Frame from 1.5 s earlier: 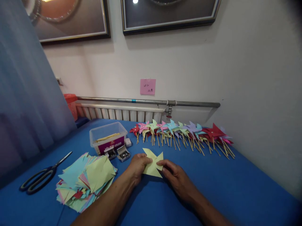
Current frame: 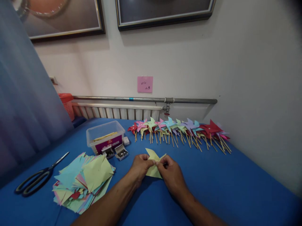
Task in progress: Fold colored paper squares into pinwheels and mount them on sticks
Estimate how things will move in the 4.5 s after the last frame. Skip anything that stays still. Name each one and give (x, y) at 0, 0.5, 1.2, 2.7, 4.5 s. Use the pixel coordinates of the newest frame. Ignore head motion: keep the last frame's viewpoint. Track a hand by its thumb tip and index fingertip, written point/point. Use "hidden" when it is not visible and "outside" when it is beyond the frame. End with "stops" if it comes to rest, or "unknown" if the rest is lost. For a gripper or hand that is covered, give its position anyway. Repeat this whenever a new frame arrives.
pale yellow-green paper pinwheel: (155, 163) (155, 163) (155, 163) (150, 158) (152, 158)
left hand: (157, 161)/(153, 162) (157, 161)/(154, 162) (157, 160)/(154, 161) (151, 156)/(149, 156) (155, 158)/(152, 156)
right hand: (157, 161)/(160, 166) (157, 161)/(159, 165) (157, 159)/(161, 148) (158, 165)/(155, 159) (156, 160)/(157, 167)

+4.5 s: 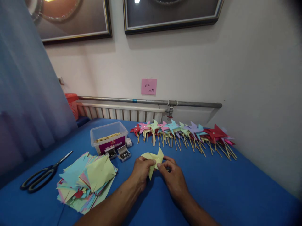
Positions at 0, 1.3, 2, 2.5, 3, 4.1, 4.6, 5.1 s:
pale yellow-green paper pinwheel: (155, 161) (158, 165) stops
left hand: (158, 161)/(155, 158) (159, 164)/(158, 163) (158, 163)/(157, 163) (160, 163)/(158, 163) stops
right hand: (159, 163)/(160, 170) (158, 162)/(156, 161) stops

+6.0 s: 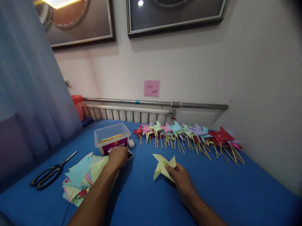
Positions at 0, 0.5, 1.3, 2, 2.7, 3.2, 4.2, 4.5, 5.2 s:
left hand: (126, 155)/(125, 156) (127, 155)/(128, 156) (128, 152)/(129, 152) (141, 163)/(140, 166) (138, 168)/(141, 168) (140, 166)/(140, 169) stops

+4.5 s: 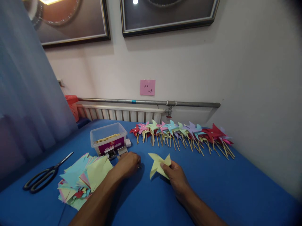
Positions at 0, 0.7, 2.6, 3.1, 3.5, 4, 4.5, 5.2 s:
left hand: (137, 165)/(138, 166) (137, 165)/(137, 167) (152, 161)/(155, 164) (156, 165)/(157, 167) stops

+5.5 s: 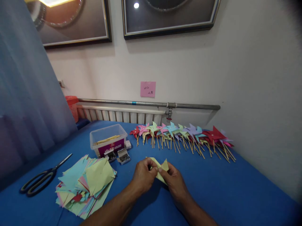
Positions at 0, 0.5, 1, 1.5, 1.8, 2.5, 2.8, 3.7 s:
left hand: (155, 168)/(155, 170) (155, 169)/(155, 170) (154, 169)/(155, 170) (154, 169)/(155, 170) (155, 169)/(154, 168) (162, 169)/(160, 167) (162, 170)/(160, 167) (156, 164)/(155, 164)

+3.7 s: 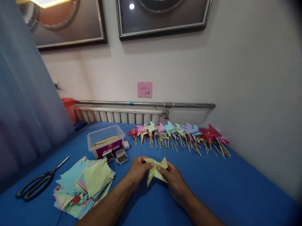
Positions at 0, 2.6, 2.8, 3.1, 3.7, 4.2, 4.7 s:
pale yellow-green paper pinwheel: (156, 169) (156, 168) (160, 166) (162, 164) stops
thin wooden stick: hidden hidden hidden (145, 153) (148, 160) (148, 158) (151, 164)
left hand: (154, 163)/(153, 163) (114, 130)/(113, 134) unknown
right hand: (157, 165)/(158, 165) (157, 163)/(156, 162) (160, 162)/(159, 160) (162, 160)/(162, 158) stops

